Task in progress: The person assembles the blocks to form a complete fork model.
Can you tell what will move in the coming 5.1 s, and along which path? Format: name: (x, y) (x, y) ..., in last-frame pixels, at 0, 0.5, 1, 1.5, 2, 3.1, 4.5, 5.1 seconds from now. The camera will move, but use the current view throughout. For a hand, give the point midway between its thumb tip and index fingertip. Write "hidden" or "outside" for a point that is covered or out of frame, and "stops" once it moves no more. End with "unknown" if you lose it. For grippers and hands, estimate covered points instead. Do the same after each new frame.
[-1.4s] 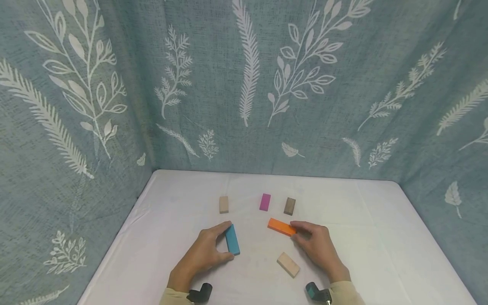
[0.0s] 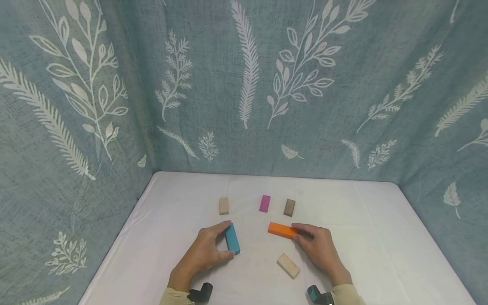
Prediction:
long blue block: (233, 239) (237, 238) (249, 243) (260, 248) stops
long orange block: (282, 230) (279, 225) (271, 218) (265, 217) (261, 221) (261, 227) stops
left hand: (224, 235) (229, 234) (241, 239) (253, 243) (253, 245) (248, 252) (250, 251) (244, 235)
right hand: (281, 229) (278, 223) (272, 216) (265, 214) (262, 218) (261, 224) (259, 225) (269, 234)

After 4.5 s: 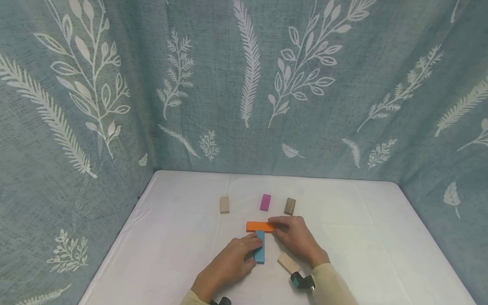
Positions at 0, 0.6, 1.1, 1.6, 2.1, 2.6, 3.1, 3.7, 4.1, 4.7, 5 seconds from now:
longer light wooden block: (289, 264) (289, 264) (289, 264) (291, 267) (292, 267) (292, 266) (276, 270) (261, 282) stops
left hand: (251, 250) (245, 234) (249, 232) stops
right hand: (260, 224) (269, 233) (271, 260) (278, 260) (281, 262) (281, 262) (266, 264) (250, 276) (249, 279) stops

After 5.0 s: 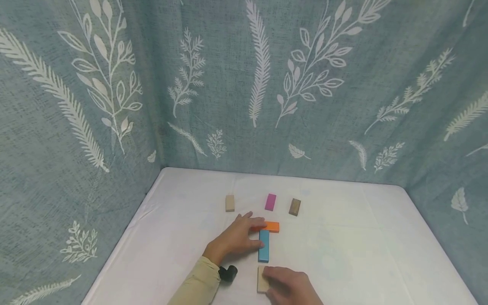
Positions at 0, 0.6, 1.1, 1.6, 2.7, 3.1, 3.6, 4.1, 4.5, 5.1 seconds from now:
right hand: (253, 277) (254, 271) (253, 270) (254, 270) (289, 225) (295, 210) (291, 204) (287, 204) stops

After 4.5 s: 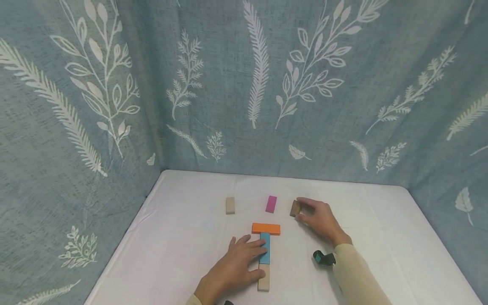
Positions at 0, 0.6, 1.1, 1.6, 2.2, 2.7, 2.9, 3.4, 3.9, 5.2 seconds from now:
small dark brown block: (296, 208) (296, 207) (291, 203) (286, 207) (282, 217) stops
right hand: (286, 207) (287, 206) (282, 201) (278, 205) (273, 214) (274, 213) (273, 214) (271, 214) (272, 214) (267, 195)

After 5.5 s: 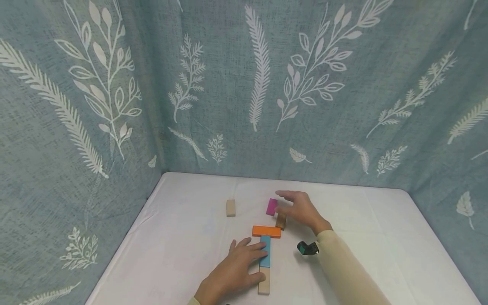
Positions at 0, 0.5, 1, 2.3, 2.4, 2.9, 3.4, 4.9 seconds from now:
small magenta block: (272, 207) (272, 206) (271, 208) (268, 214) (268, 214) (268, 215) (266, 217) (267, 219)
right hand: (265, 200) (261, 204) (261, 206) (256, 213) (256, 214) (256, 212) (254, 214) (264, 213)

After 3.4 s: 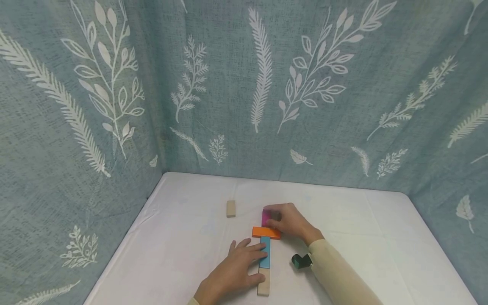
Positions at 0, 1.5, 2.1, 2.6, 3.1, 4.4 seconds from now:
left hand: (257, 264) (257, 263) (231, 228) (215, 205) (220, 204) (223, 206)
right hand: (254, 215) (264, 214) (262, 242) (253, 254) (252, 259) unknown

